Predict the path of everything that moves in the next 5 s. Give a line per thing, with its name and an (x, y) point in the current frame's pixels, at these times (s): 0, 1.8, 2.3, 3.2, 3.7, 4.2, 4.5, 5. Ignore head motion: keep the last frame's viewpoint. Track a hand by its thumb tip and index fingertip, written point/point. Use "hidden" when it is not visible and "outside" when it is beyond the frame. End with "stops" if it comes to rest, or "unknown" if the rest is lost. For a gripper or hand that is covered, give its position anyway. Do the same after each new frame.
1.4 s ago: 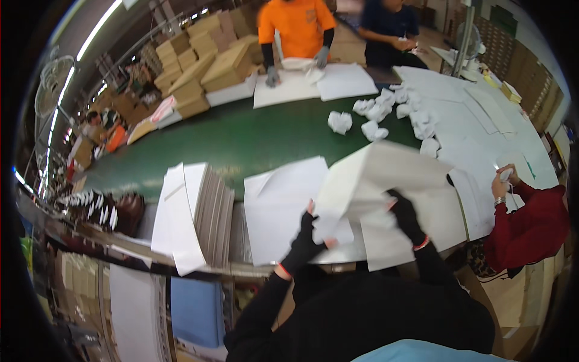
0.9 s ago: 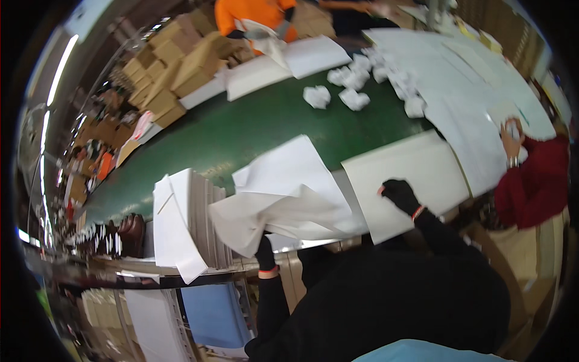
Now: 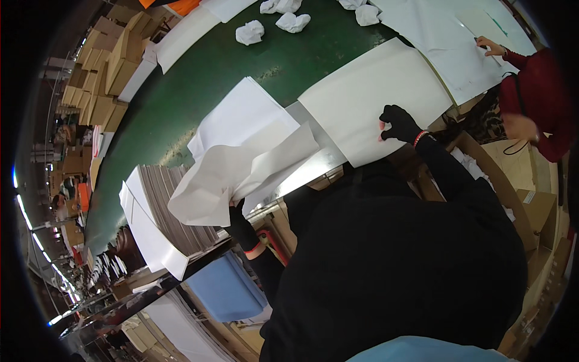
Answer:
cream paper sheet: (237, 174) (255, 155) (245, 139) (259, 151) (253, 152) (259, 166) (263, 158) (267, 160)
white tissue paper sheet: (242, 122) (242, 122) (242, 122) (242, 122) (242, 122) (242, 122) (250, 142) (275, 179)
left hand: (228, 200)/(217, 193) (231, 180)/(233, 173) (246, 164)/(230, 157) (250, 146)/(240, 138) (276, 172)/(267, 166) (256, 165)/(258, 171) (260, 170)/(248, 165) (274, 188)/(258, 174)
right hand: (382, 131)/(385, 125) (339, 123)/(346, 85) (257, 159)/(242, 138) (293, 159)/(290, 155) (276, 145)/(276, 141) (286, 191)/(273, 182) (288, 178)/(262, 161) (287, 177)/(273, 167)

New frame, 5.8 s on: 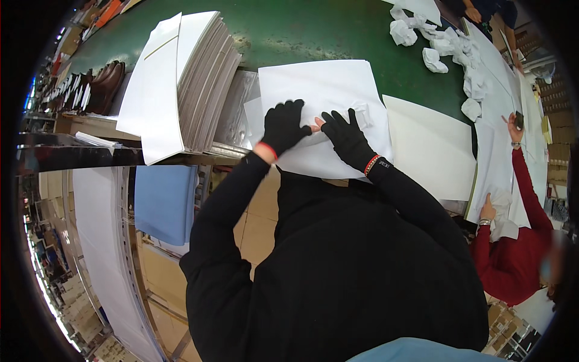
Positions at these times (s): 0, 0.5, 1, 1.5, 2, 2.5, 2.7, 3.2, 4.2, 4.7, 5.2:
white tissue paper sheet: (318, 122) (325, 100) (351, 105) (354, 141) (357, 171) (371, 170) (372, 167) (386, 181) (396, 138) (381, 158) (393, 165)
left hand: (313, 130)/(301, 104) (312, 112)/(303, 100) (335, 119)/(330, 105) (369, 155)/(356, 112) (355, 136)/(341, 107) (375, 173)/(364, 136) (364, 170)/(355, 136) (370, 182)/(372, 161) (391, 171)/(375, 130) (379, 174)/(366, 153) (365, 179)/(358, 151)
right hand: (336, 141)/(321, 120) (359, 121)/(367, 94) (347, 121)/(341, 106) (369, 174)/(369, 141) (366, 193)/(361, 168) (372, 185)/(368, 153) (380, 183)/(379, 167) (424, 210)/(406, 168) (418, 154)/(402, 115) (390, 169)/(390, 139) (376, 177)/(380, 156)

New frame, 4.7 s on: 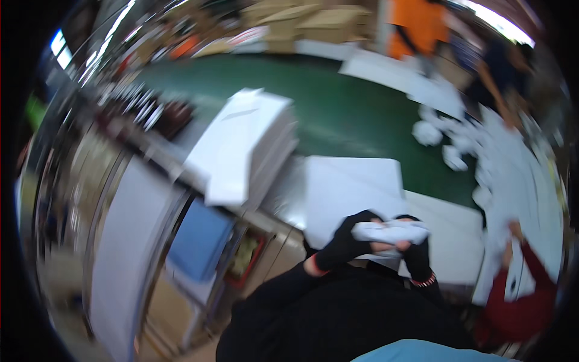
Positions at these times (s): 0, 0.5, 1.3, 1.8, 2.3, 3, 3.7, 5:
white tissue paper sheet: (391, 233) (385, 235) (371, 243) (379, 249) (376, 248) (388, 237) (383, 248) (376, 256)
left hand: (388, 246)/(381, 231) (377, 250)/(375, 229) (364, 258)/(357, 246) (368, 263)/(365, 250) (365, 260)/(358, 243) (366, 230)/(369, 214) (358, 210)/(365, 225) (363, 212)/(369, 233)
right hand: (398, 243)/(401, 223) (385, 248)/(391, 234) (375, 262)/(378, 239) (382, 268)/(386, 253) (381, 265)/(383, 246) (383, 256)/(391, 236) (394, 256)/(387, 243) (393, 230)/(382, 244)

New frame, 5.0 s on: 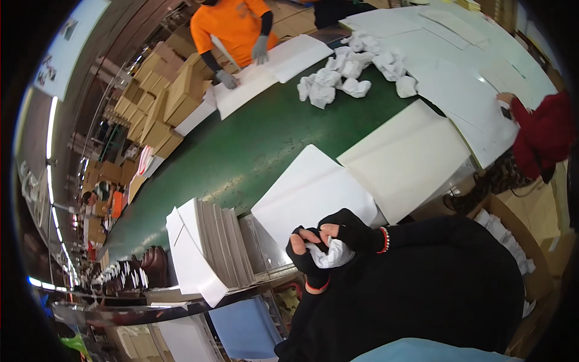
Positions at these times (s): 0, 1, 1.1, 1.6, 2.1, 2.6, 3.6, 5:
white tissue paper sheet: (332, 254) (340, 243) (339, 243) (321, 230) (332, 217) (364, 206) (491, 277) hidden
cream paper sheet: (405, 160) (405, 160) (405, 160) (405, 160) (405, 160) (405, 160) (405, 160) (392, 162)
left hand: (289, 237)/(314, 241) (318, 250)/(333, 225) (314, 242)/(328, 224) (308, 229)/(312, 218) (326, 213)/(314, 213) (324, 224)/(301, 216) (295, 235)/(281, 222) (373, 199)/(367, 195)
right hand: (322, 227)/(329, 241) (330, 203)/(322, 179) (327, 203)/(320, 180) (319, 253)/(306, 210) (335, 240)/(330, 217) (361, 212)/(356, 205) (486, 283)/(493, 283) (402, 166)/(403, 164)

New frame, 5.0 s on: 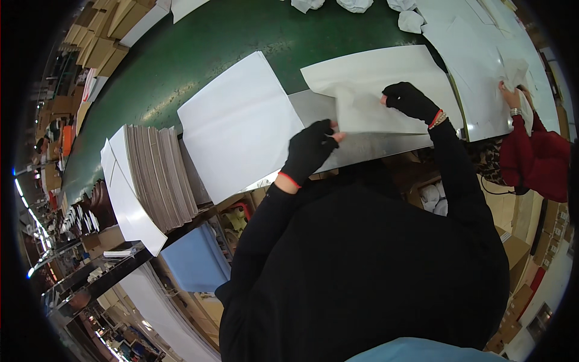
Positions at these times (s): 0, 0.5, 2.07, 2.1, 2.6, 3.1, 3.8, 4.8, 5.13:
cream paper sheet: (375, 95) (368, 112) (237, 159) (237, 158) (236, 169) (346, 136) (333, 79) (282, 148) (297, 149)
cream paper sheet: hidden (384, 70) (393, 30) (391, 29) (379, 77) (382, 76) (429, 43) (346, 42) (346, 42)
left hand: (344, 135)/(336, 127) (345, 135)/(336, 130) (183, 181)/(182, 167) (183, 180)/(181, 165) (185, 184)/(178, 172) (345, 108)/(341, 109) (324, 106)/(320, 87) (238, 179)/(235, 169) (255, 186)/(251, 147)
right hand: (387, 103)/(388, 102) (387, 106)/(390, 110) (445, 45)/(443, 34) (445, 46)/(441, 33) (400, 93)/(402, 94) (382, 100)/(380, 98) (397, 87)/(403, 71) (380, 121)/(388, 113) (340, 143)/(327, 128)

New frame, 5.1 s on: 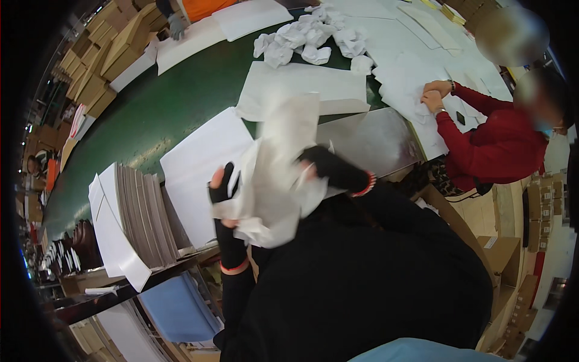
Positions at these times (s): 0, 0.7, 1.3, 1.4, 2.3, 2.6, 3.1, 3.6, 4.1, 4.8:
cream paper sheet: (270, 186) (234, 178) (207, 183) (203, 185) (197, 190) stops
left hand: (236, 215)/(230, 185) (240, 207)/(227, 190) (216, 202)/(202, 184) (210, 203)/(195, 189) (205, 202)/(192, 194) stops
right hand: (305, 176)/(294, 165) (240, 183)/(226, 159) (272, 200)/(261, 191) (274, 199)/(262, 187) (330, 165)/(332, 147) unknown

